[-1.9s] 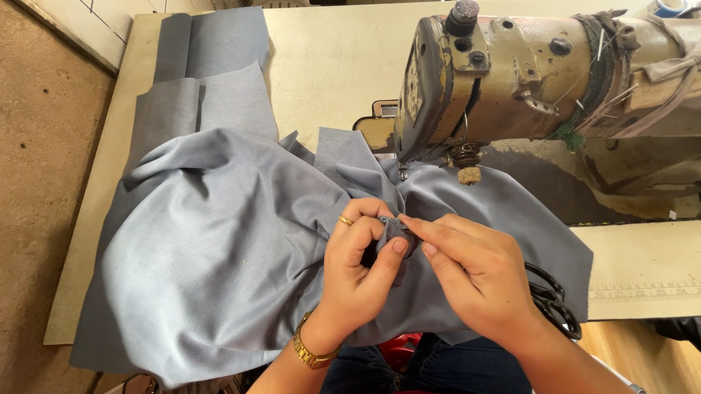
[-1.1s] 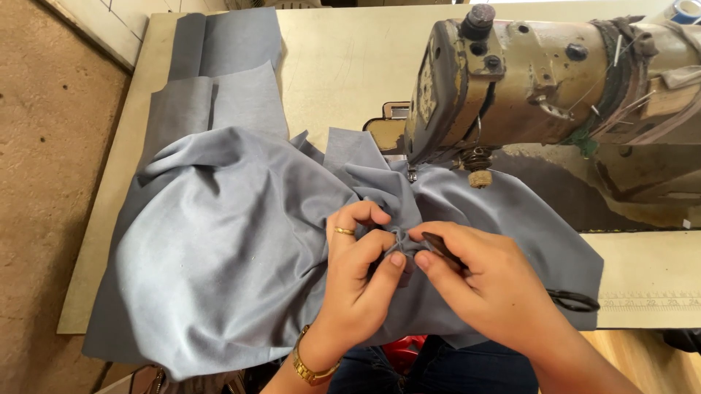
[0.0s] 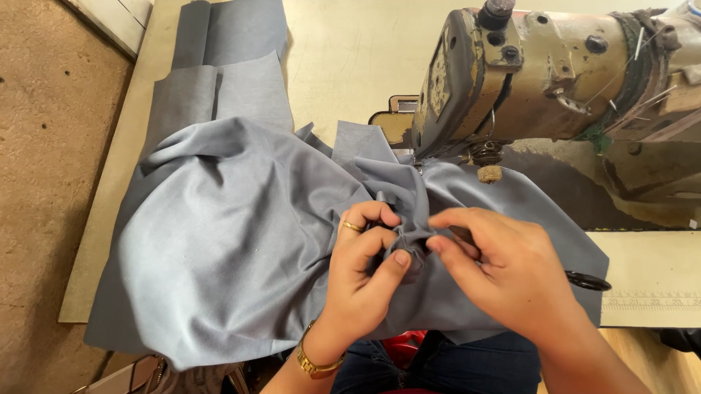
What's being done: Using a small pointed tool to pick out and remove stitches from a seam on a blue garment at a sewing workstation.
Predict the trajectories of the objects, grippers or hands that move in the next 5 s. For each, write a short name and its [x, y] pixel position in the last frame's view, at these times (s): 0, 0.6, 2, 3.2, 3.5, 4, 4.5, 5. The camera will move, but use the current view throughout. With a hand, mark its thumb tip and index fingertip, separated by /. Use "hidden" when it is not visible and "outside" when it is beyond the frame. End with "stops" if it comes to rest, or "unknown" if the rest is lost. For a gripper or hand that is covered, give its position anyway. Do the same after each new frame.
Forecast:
black tailor scissors: [531, 263] [516, 278] [539, 286] [523, 278] [521, 278] [525, 272] [511, 256] [529, 237]
left hand: [403, 251]/[401, 264] [404, 243]/[398, 247] [400, 225]/[387, 234] [405, 230]/[392, 240] [406, 232]/[394, 243] [408, 233]/[398, 243] [409, 241]/[394, 249] [405, 228]/[398, 235]
right hand: [438, 243]/[437, 221] [423, 249]/[427, 239] [445, 244]/[423, 219] [436, 237]/[416, 214] [438, 239]/[414, 217] [434, 236]/[423, 215] [427, 227]/[425, 231] [477, 221]/[469, 206]

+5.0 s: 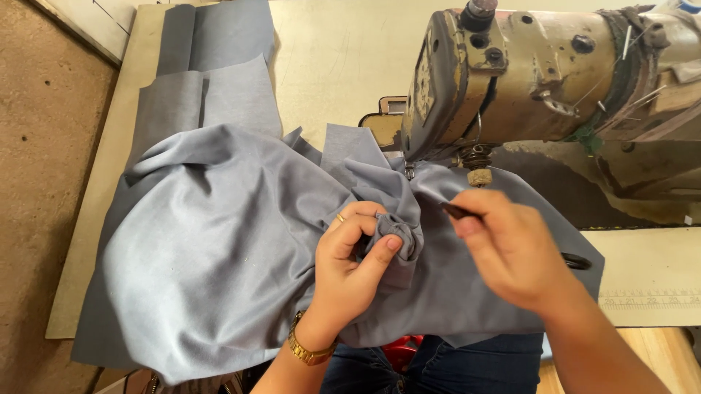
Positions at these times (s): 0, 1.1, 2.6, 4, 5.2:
black tailor scissors: [520, 241] [519, 273] [526, 276] [535, 274] [508, 246]
left hand: [393, 236]/[386, 243] [402, 247]/[390, 255] [398, 245]/[383, 257] [398, 245]/[386, 256] [405, 246]/[394, 254]
right hand: [467, 225]/[459, 210] [431, 242]/[416, 239] [434, 240]/[408, 223] [430, 235]/[408, 223] [427, 240]/[419, 238]

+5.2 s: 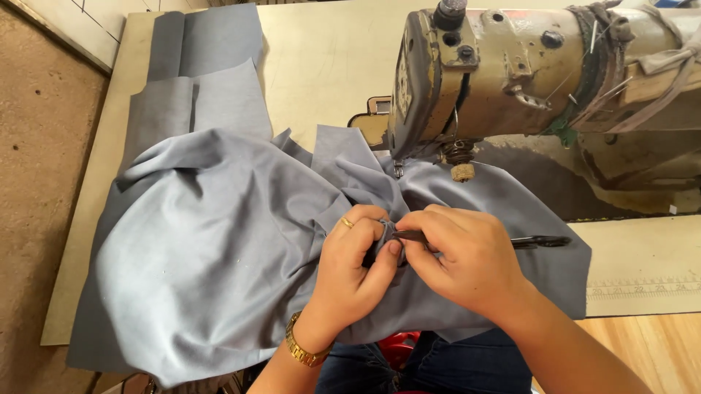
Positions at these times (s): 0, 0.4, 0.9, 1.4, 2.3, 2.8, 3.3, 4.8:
black tailor scissors: [491, 239] [480, 235] [521, 259] [526, 266] [494, 265] [506, 275] [499, 269] [518, 275]
left hand: [391, 240]/[380, 249] [385, 240]/[376, 252] [386, 241]/[373, 250] [378, 239]/[374, 248] stops
right hand: [413, 235]/[405, 233] [408, 230]/[403, 223] [431, 239]/[393, 218] [439, 243]/[398, 219] [417, 240]/[389, 216] [427, 244]/[391, 223] [418, 243]/[391, 221] [430, 239]/[393, 220]

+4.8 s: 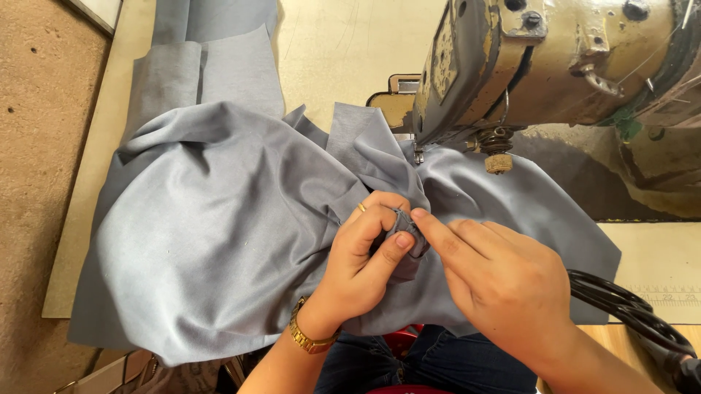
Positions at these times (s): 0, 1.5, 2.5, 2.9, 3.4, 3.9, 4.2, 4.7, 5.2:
black tailor scissors: [561, 285] [556, 289] [531, 280] [532, 270] [524, 275] [543, 272] [554, 277] [526, 270] [515, 263]
right hand: [459, 236]/[420, 214] [447, 235]/[425, 213] [437, 239]/[418, 217] [438, 238]/[414, 216] [440, 234]/[422, 233] [449, 238]/[436, 229] [446, 233]/[438, 226] [443, 237]/[420, 219] [438, 235]/[427, 242]

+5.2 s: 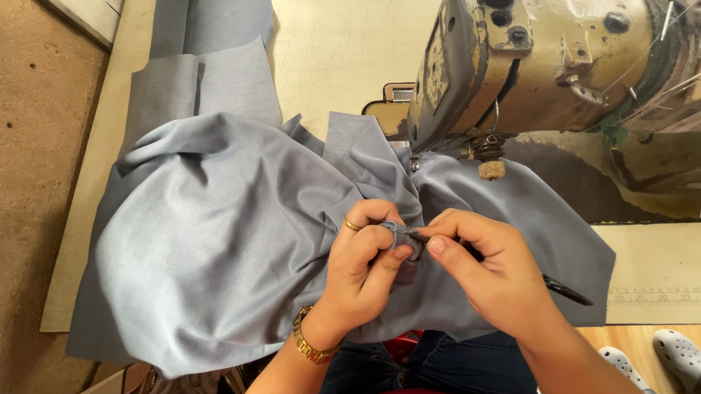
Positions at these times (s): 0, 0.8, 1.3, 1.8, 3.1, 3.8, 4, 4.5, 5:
black tailor scissors: [508, 267] [534, 271] [531, 272] [528, 273] [546, 286] [551, 282] [549, 283] [538, 274] [523, 267]
right hand: [433, 240]/[422, 248] [440, 232]/[413, 213] [439, 236]/[412, 210] [436, 237]/[409, 208] [450, 244]/[418, 216] [460, 239]/[419, 221] [456, 240]/[417, 221] [446, 235]/[416, 221] [444, 237]/[411, 216]

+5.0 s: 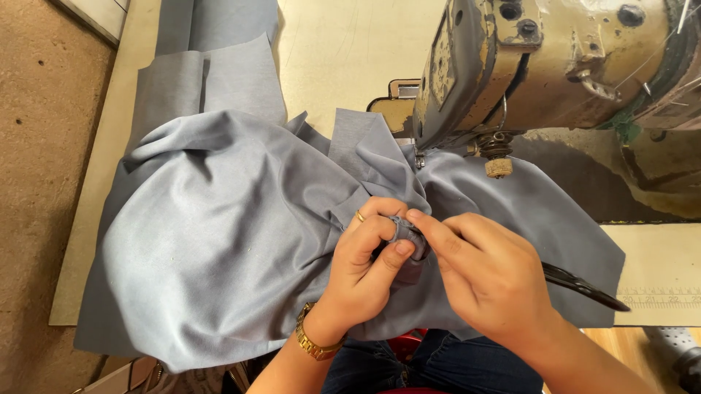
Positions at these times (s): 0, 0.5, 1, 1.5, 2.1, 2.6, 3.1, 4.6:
black tailor scissors: [529, 267] [533, 280] [551, 289] [540, 287] [530, 281] [542, 280] [562, 284] [538, 289]
left hand: [406, 242]/[399, 248] [405, 242]/[399, 251] [408, 245]/[402, 253] [408, 244]/[401, 254] [410, 244]/[406, 253] [412, 248]/[407, 256] [411, 246]/[405, 253] [416, 252]/[406, 258]
right hand: [448, 236]/[415, 215] [440, 235]/[418, 203] [451, 238]/[419, 217] [445, 240]/[422, 218] [449, 244]/[415, 217] [454, 246]/[417, 217] [453, 243]/[428, 226] [441, 254]/[421, 230]

